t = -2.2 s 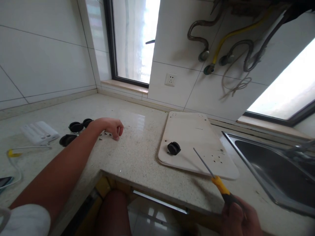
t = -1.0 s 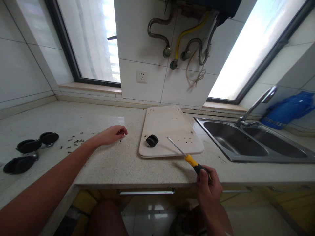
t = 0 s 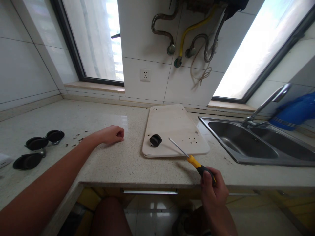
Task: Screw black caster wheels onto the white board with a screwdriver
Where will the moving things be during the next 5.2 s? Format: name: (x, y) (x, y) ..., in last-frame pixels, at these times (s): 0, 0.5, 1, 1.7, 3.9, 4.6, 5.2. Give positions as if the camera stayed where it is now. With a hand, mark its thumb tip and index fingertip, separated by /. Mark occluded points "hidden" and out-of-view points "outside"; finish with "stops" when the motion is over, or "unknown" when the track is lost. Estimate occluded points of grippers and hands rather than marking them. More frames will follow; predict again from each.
yellow and black screwdriver: (193, 161) (193, 168) (181, 179) (186, 180) hidden (149, 126) (149, 126)
small dark screw: (128, 135) (141, 129) (153, 146) (154, 145) hidden (142, 145) (141, 146)
left hand: (122, 140)/(120, 140) (141, 130)/(142, 127) (153, 149)/(152, 144) (156, 148)/(156, 145) (146, 141)/(154, 129) stops
right hand: (205, 170)/(204, 170) (207, 179)/(203, 175) (199, 194)/(191, 184) (195, 197)/(203, 191) unknown

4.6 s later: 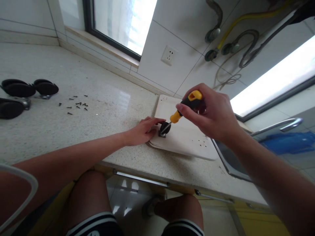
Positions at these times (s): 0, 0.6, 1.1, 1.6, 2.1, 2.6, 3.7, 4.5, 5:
small dark screw: (161, 134) (160, 135) (161, 135) (161, 135) (161, 135) (161, 135) (167, 136) stops
right hand: (176, 106)/(186, 102) (175, 106)/(186, 102) (177, 106)/(188, 103) (174, 105)/(185, 102) (173, 105)/(184, 102) (165, 104)/(175, 97) (168, 117)/(175, 106) (167, 113)/(176, 103) (171, 106)/(185, 103)

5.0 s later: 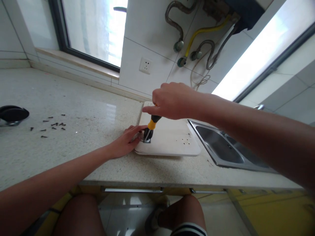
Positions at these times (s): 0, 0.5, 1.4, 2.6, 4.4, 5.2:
right hand: (144, 113)/(159, 108) (152, 122)/(154, 109) (143, 112)/(154, 107) (140, 114)/(159, 110) unknown

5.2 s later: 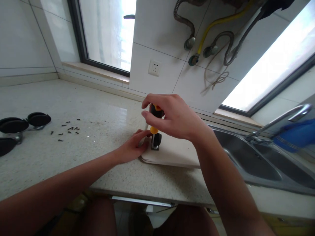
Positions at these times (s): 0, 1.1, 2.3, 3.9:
yellow and black screwdriver: (155, 127) (164, 129) (165, 130) (197, 119)
small dark screw: (153, 148) (162, 144) (162, 144) hidden
right hand: (143, 112)/(145, 111) (159, 115)/(149, 108) (161, 114)/(150, 103) (212, 83)/(221, 74)

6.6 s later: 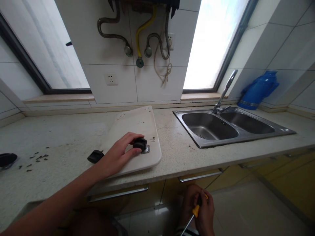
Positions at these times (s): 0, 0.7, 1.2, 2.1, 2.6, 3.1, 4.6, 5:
yellow and black screwdriver: hidden (195, 210) (195, 210) (196, 208) (188, 213) (180, 218) (159, 199) (163, 187)
small dark screw: hidden hidden hidden hidden hidden (35, 160) (106, 174) (123, 161)
left hand: (140, 147)/(144, 138) (141, 147)/(143, 139) (142, 148)/(143, 138) (37, 144)/(39, 143) (32, 165)/(26, 168) (40, 153)/(38, 152) (108, 175)/(108, 172) (114, 171)/(115, 145)

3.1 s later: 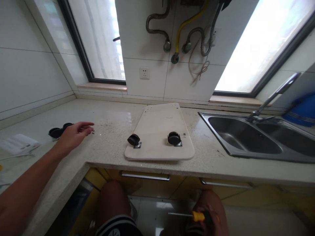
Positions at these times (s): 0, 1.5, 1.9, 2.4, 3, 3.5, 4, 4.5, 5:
yellow and black screwdriver: (198, 216) (198, 190) (200, 181) (237, 129) (197, 119) (196, 119) (189, 119) (182, 117) (183, 117)
small dark screw: (93, 132) (155, 155) (160, 149) (190, 133) (179, 136) (179, 139) (180, 138) (181, 141) (181, 144)
left hand: (96, 128)/(94, 126) (157, 156)/(155, 154) (159, 155)/(158, 133) (169, 148)/(174, 133) (166, 149)/(174, 137) stops
right hand: (206, 204)/(207, 205) (227, 206)/(224, 199) (222, 193)/(221, 187) (245, 126)/(279, 114) (196, 115)/(208, 98) (193, 115)/(204, 99) (181, 114)/(185, 98) (171, 100)/(181, 102) (173, 109)/(180, 102)

